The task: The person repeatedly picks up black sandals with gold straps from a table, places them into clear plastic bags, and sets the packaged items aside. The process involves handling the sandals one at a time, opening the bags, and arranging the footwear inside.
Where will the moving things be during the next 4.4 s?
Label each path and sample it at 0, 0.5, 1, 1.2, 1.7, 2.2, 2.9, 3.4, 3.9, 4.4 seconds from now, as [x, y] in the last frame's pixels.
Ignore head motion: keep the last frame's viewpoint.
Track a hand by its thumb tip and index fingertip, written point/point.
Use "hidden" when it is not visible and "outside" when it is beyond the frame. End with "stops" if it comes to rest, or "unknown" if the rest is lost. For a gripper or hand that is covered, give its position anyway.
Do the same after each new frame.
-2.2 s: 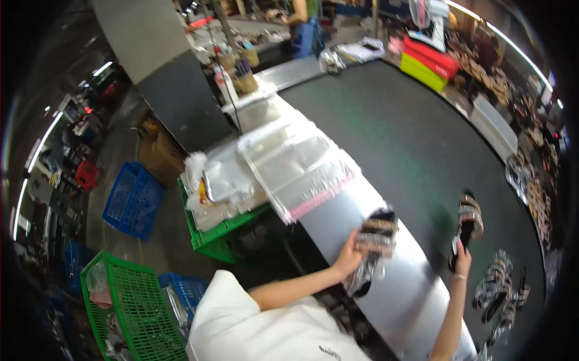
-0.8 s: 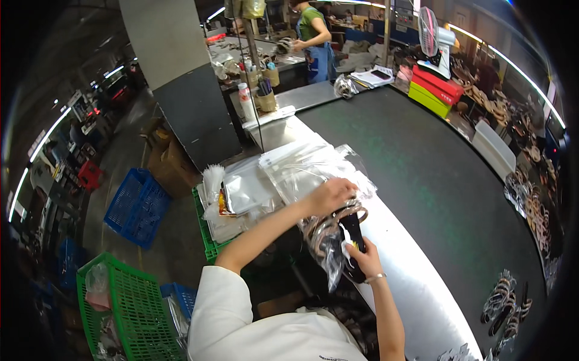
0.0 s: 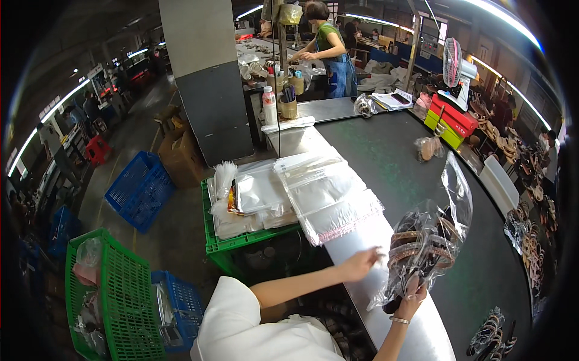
plastic-wrapped black sandal: [403, 257] [422, 273] [411, 287] [418, 283] [419, 287] [419, 287] [364, 313] outside hidden hidden
black sandal with gold straps: [432, 255] [454, 272] [431, 300] [439, 298] [435, 307] [435, 307] [379, 339] outside hidden hidden
small white sachet: hidden hidden [423, 314] [430, 305] [426, 308] [422, 311] [347, 352] hidden hidden hidden
large clear plastic bag: [430, 235] [440, 261] [413, 298] [419, 291] [416, 298] [413, 301] [365, 320] outside hidden hidden
left hand: [375, 267]/[384, 254] [384, 320]/[400, 306] [388, 321]/[395, 305] [381, 304]/[382, 293] [368, 302]/[367, 309] [362, 299]/[374, 299] [323, 315]/[319, 318] outside [411, 352]/[419, 350] outside
right hand: [415, 277]/[412, 275] [434, 293]/[433, 285] [408, 321]/[431, 315] [405, 316]/[426, 311] [359, 319]/[365, 320] outside [347, 360]/[344, 358] outside unknown

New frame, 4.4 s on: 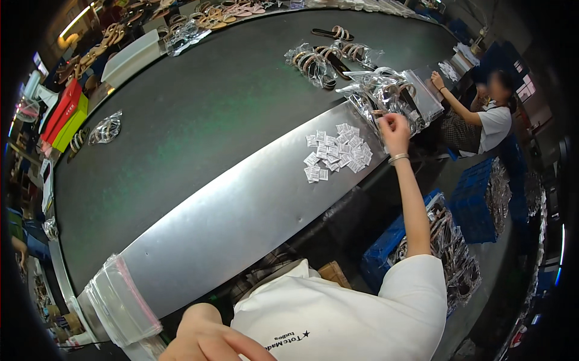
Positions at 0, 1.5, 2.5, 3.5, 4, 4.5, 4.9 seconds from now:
plastic-wrapped black sandal: [310, 66] [319, 63] [199, 244] [186, 276] [186, 279] [136, 274] [161, 291]
black sandal with gold straps: [334, 61] [345, 61] [228, 196] [235, 194] [232, 192] [144, 246] [152, 271]
small white sachet: hidden hidden hidden [298, 169] [248, 221] [149, 280] [157, 283]
left hand: outside [254, 252]/[240, 231] [175, 249]/[172, 243] [164, 284]/[164, 275] [165, 283]/[165, 275] [128, 284]/[130, 268] [124, 289]/[123, 287]
right hand: [386, 121]/[391, 119] [325, 61]/[330, 61] [223, 223]/[227, 217] [302, 161]/[305, 155] [260, 210]/[266, 201] [157, 273]/[158, 260] [160, 279]/[168, 259]

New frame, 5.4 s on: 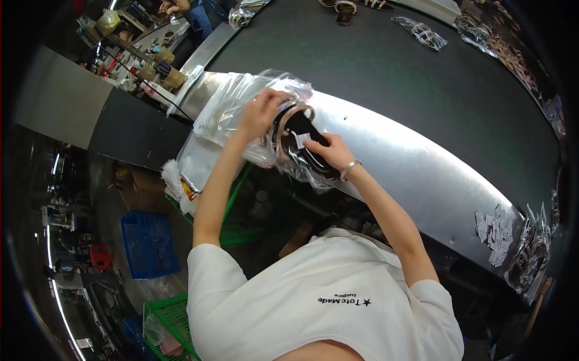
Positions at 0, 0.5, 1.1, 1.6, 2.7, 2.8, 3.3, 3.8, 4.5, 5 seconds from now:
plastic-wrapped black sandal: [291, 153] [345, 79] [393, 154] [397, 143] [397, 143] [397, 143] [404, 176] hidden hidden hidden
black sandal with gold straps: [303, 135] [385, 92] [429, 150] [434, 154] [434, 154] [434, 154] [434, 200] hidden hidden hidden
small white sachet: [303, 140] [390, 105] [430, 161] hidden [434, 157] [434, 157] [440, 193] hidden hidden hidden
large clear plastic bag: [258, 108] [369, 66] [411, 151] [413, 150] [411, 160] [415, 151] [423, 187] hidden [537, 238] [537, 238]
left hand: [285, 102]/[289, 99] [348, 134]/[352, 130] [396, 187]/[400, 177] [375, 181]/[378, 189] [353, 190]/[363, 184] [358, 196]/[367, 193] [375, 188]/[378, 191] [438, 186]/[452, 168] [416, 199]/[424, 177] [418, 206]/[424, 188]
right hand: [307, 142]/[312, 146] [389, 112]/[388, 111] [424, 173]/[437, 163] [393, 191]/[398, 186] [436, 257]/[438, 250] [432, 230]/[432, 221] [432, 221]/[426, 225] unknown

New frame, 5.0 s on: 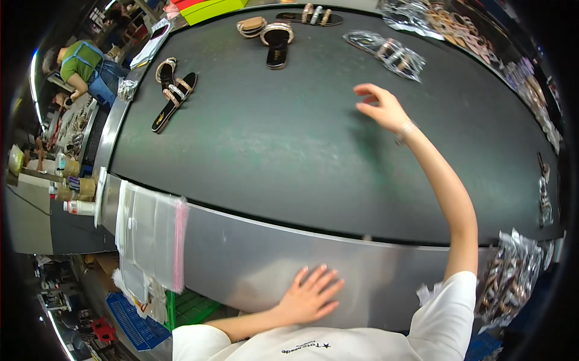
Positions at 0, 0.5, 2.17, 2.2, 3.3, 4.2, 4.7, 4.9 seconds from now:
black sandal with gold straps: [252, 27] [261, 37] [303, 217] [302, 229] [295, 299] [263, 338] stops
small clear plastic bag: hidden hidden hidden hidden [150, 274] [239, 261] [237, 256] [237, 253]
left hand: [335, 303]/[340, 282] [274, 346]/[276, 339] [239, 314]/[244, 310] [236, 317]/[241, 314] [138, 262]/[139, 262] [196, 293]/[201, 288] [183, 288]/[185, 288] [198, 288]/[202, 287]
right hand: [360, 106]/[358, 89] [258, 29]/[264, 25] [320, 261]/[301, 235] [318, 275]/[301, 249] [286, 309]/[294, 287] [212, 291]/[209, 285] [215, 276]/[218, 269] [214, 277]/[213, 271]

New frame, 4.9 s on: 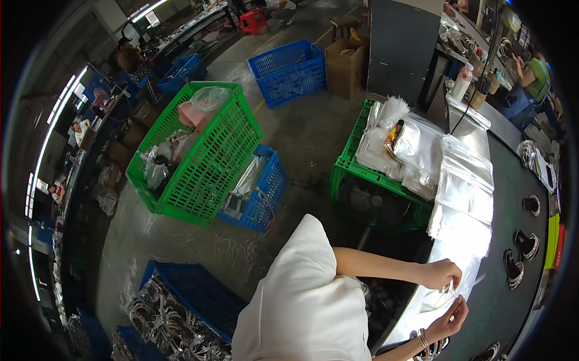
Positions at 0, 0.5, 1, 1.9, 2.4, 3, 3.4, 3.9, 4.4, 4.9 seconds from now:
black sandal with gold straps: [432, 349] [432, 349] [419, 350] [445, 353] outside stops
small clear plastic bag: [445, 296] [437, 311] [452, 322] [443, 345] outside stops
small clear plastic bag: hidden hidden [473, 320] [463, 341] [457, 338] [450, 349] [453, 312] [456, 306] [451, 314] [438, 305]
black sandal with gold straps: hidden hidden hidden hidden hidden hidden [508, 315] [502, 316] hidden [411, 360]
left hand: [452, 281]/[453, 287] [456, 294]/[454, 297] [465, 311]/[454, 314] outside [441, 333]/[450, 323] [446, 329]/[442, 326] [420, 332]/[415, 327] [418, 330]/[414, 326] [424, 331]/[420, 328] [434, 316]/[434, 321]
right hand: [459, 301]/[461, 299] [449, 317]/[448, 319] [390, 346]/outside [426, 358]/[428, 360] [428, 345]/[429, 347] outside [495, 309]/[500, 315] [503, 305]/[505, 314] unknown

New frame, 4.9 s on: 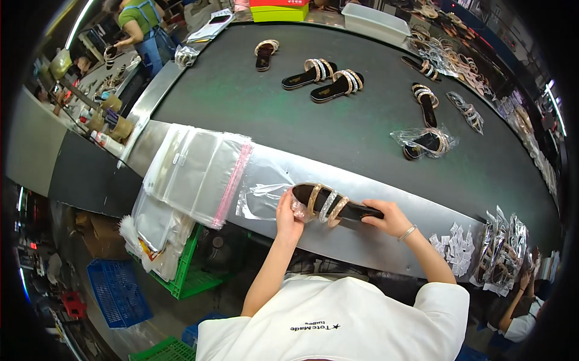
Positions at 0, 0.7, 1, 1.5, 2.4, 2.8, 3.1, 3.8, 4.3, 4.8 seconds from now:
small clear plastic bag: [267, 194] [301, 139] [318, 109] [376, 120] [385, 127] stops
black sandal with gold straps: [335, 204] [319, 164] [317, 116] [376, 128] [385, 131] stops
small clear plastic bag: hidden hidden hidden [179, 224] [174, 227] [164, 231] [154, 221] [167, 182] [267, 172] [286, 166]
left hand: [287, 188]/[294, 185] [304, 203]/[305, 201] [307, 218]/[305, 206] [169, 212]/[164, 211] [166, 212]/[168, 215] [159, 211]/[162, 212] [137, 206]/[141, 207] [157, 180]/[161, 174] [257, 155]/[265, 153] [260, 146]/[266, 147]
right hand: [366, 219]/[365, 203] [338, 189]/[332, 182] [333, 149]/[342, 131] [373, 169]/[382, 152] [188, 227]/[173, 219] [177, 239]/[164, 222] [181, 239]/[169, 222] [172, 180]/[177, 174] [280, 145]/[281, 141] [292, 147]/[297, 147]

